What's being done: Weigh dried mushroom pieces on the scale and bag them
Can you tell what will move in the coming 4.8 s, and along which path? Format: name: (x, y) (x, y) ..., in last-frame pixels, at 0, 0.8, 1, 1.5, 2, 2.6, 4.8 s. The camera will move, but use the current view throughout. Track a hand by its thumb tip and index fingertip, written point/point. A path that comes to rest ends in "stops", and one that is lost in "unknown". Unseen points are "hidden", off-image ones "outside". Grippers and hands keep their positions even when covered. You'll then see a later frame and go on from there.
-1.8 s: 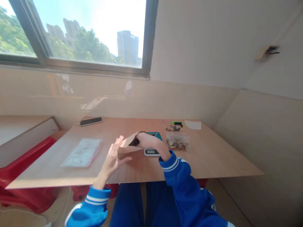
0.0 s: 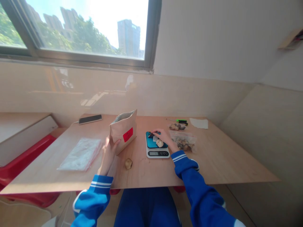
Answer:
brown paper pouch with red label: (124, 132) (125, 133) (125, 133) (125, 133) (125, 133) (125, 133) (132, 144)
round tan mushroom slice: (128, 164) (133, 158) (147, 145) (151, 144) stops
small dark mushroom piece: hidden (185, 174) (182, 168) hidden hidden hidden hidden
left hand: (120, 139)/(114, 135) (136, 159)/(135, 154) (151, 148)/(150, 142) (145, 146)/(148, 141) (95, 165)/(95, 163) (98, 158)/(99, 153) (136, 152)/(138, 143)
right hand: (151, 133)/(151, 133) (185, 177)/(180, 171) (181, 167)/(179, 168) (172, 138)/(168, 136) (193, 176)/(189, 174) (193, 179)/(188, 174) (137, 157)/(131, 158)

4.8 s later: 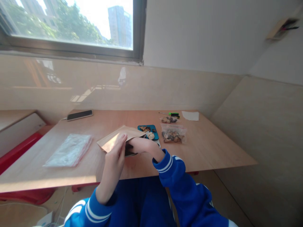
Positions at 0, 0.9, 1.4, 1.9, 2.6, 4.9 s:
brown paper pouch with red label: (121, 138) (113, 127) (113, 124) (113, 124) (113, 124) (121, 135)
clear zip bag: hidden hidden hidden hidden (130, 152) (119, 166)
left hand: (124, 145)/(127, 136) (107, 123)/(96, 114) (108, 122)/(100, 117) (84, 147)/(82, 145) (129, 170)/(131, 159) (115, 149)/(114, 152)
right hand: (126, 150)/(120, 152) (157, 129)/(153, 127) (172, 155)/(168, 152) (176, 156)/(171, 154) (131, 163)/(126, 163) unknown

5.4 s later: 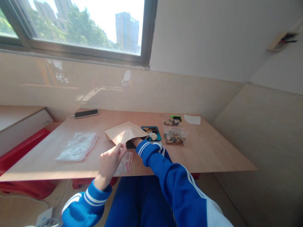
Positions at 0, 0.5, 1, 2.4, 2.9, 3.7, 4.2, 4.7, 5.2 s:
brown paper pouch with red label: (126, 134) (126, 133) (125, 131) (118, 118) stops
clear zip bag: (124, 163) (124, 163) (124, 163) hidden (132, 158) (123, 153) (124, 152) stops
long dark mushroom piece: hidden hidden hidden hidden hidden (155, 130) (155, 127) (200, 146) (205, 148)
left hand: (124, 148)/(122, 151) (124, 147)/(122, 151) (114, 137)/(112, 140) unknown
right hand: (128, 137)/(124, 137) (127, 135)/(122, 131) unknown

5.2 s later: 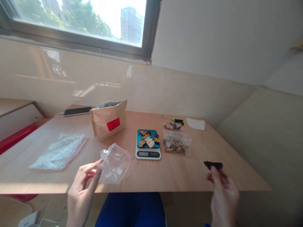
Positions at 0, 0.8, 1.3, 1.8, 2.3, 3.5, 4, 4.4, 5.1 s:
clear zip bag: (115, 164) (114, 163) (112, 163) (118, 158) (126, 150) (125, 144) stops
handful of dried mushroom pieces: (148, 139) (148, 139) (148, 139) (148, 139) (146, 138) (143, 138) (147, 135) (152, 133) (125, 143)
round tan mushroom slice: (142, 143) (142, 143) (142, 143) (142, 143) (142, 143) (144, 138) (148, 135) (153, 132) hidden
long dark mushroom piece: (213, 165) (184, 161) (182, 162) stops
left hand: (101, 170)/(100, 164) (101, 169)/(99, 161) (98, 169)/(97, 162) (108, 158)/(108, 155) (117, 149)/(117, 145) (115, 143)/(113, 140) (115, 144)/(114, 141) stops
right hand: (212, 167)/(216, 168) (188, 163)/(189, 164) (167, 144)/(168, 139) (148, 143)/(150, 137) (152, 138)/(150, 138) (138, 140)/(140, 131) (144, 136)/(143, 134) (147, 131)/(147, 131) (129, 132)/(123, 127)

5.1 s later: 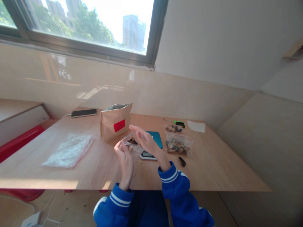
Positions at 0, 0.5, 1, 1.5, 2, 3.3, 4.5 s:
clear zip bag: (132, 144) (147, 145) (141, 159) (140, 159) (144, 162) (155, 160) (147, 166)
handful of dried mushroom pieces: (132, 143) (145, 149) (134, 160) (132, 163) (138, 167) (153, 167) (145, 173)
left hand: (123, 144)/(121, 142) (131, 146)/(134, 139) (130, 145)/(132, 147) (125, 146)/(124, 152) (127, 151)/(129, 155) (151, 146)/(149, 149) (134, 151)/(133, 154)
right hand: (136, 132)/(130, 128) (152, 146)/(155, 142) (156, 149)/(150, 150) (160, 154)/(157, 153) (167, 154)/(162, 152) unknown

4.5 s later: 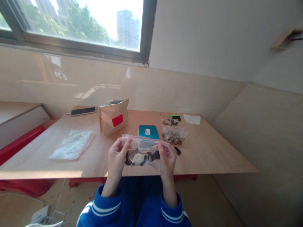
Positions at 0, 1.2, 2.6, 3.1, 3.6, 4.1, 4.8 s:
clear zip bag: (143, 152) (143, 152) (146, 153) (145, 153) (147, 159) (173, 133) (177, 135)
handful of dried mushroom pieces: (141, 157) (142, 155) (146, 155) (146, 156) (147, 162) (173, 135) (176, 137)
left hand: (131, 139)/(131, 143) (136, 143)/(135, 144) (146, 148)/(147, 148) (145, 147)/(145, 148) (141, 141)/(147, 152) (124, 138)/(132, 143) (96, 124)/(108, 129)
right hand: (159, 143)/(157, 142) (157, 143)/(157, 147) (151, 144)/(150, 146) (149, 145)/(148, 146) (156, 143)/(151, 148) (181, 122)/(185, 124) (154, 128)/(150, 126)

